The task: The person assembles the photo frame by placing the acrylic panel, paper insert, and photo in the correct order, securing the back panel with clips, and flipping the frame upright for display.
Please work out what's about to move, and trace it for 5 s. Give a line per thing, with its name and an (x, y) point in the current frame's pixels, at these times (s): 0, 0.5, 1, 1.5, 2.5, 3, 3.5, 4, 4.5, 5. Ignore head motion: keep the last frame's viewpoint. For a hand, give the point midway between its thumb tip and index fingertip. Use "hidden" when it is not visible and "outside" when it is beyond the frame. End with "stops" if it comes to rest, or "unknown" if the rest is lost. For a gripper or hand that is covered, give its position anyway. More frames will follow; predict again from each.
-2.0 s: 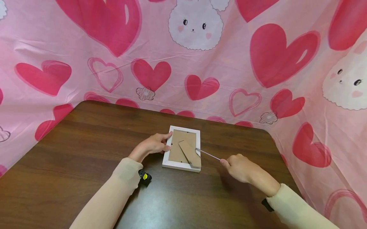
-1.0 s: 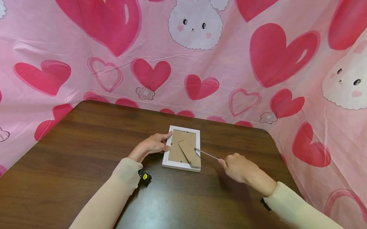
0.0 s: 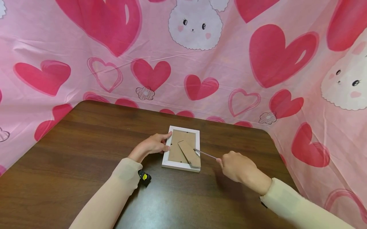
black and yellow screwdriver: (218, 160) (219, 157) (220, 156) (231, 149) (231, 145) stops
right hand: (223, 168) (221, 164) (223, 164) (233, 155) (232, 148) (231, 148) (233, 148) stops

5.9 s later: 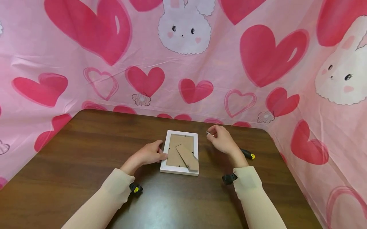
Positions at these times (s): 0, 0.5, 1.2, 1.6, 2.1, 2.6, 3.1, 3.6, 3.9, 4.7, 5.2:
light wooden photo frame: (181, 152) (181, 152) (181, 152) (181, 152) (182, 151) (181, 150) (180, 147) (177, 143) (175, 141) (171, 138) (173, 137)
left hand: (164, 150) (167, 162) (167, 162) (168, 163) (169, 163) (168, 159) (166, 152) (165, 143) (163, 140) (164, 136) (168, 139)
right hand: (209, 134) (198, 133) (196, 134) (195, 135) (195, 135) (196, 135) (194, 136) (194, 134) (195, 133) (195, 130) (196, 127)

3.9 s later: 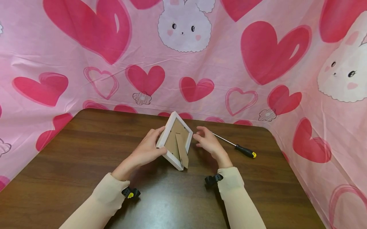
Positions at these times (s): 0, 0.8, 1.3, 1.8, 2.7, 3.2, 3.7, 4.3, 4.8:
light wooden photo frame: (175, 140) (172, 137) (173, 136) (178, 136) (185, 138) (185, 142) (184, 145) (183, 147) (182, 148)
left hand: (164, 138) (165, 134) (168, 138) (174, 148) (182, 158) (184, 164) (185, 167) (178, 161) (169, 155)
right hand: (195, 132) (195, 128) (197, 125) (198, 124) (198, 123) (199, 127) (200, 130) (200, 133) (199, 135)

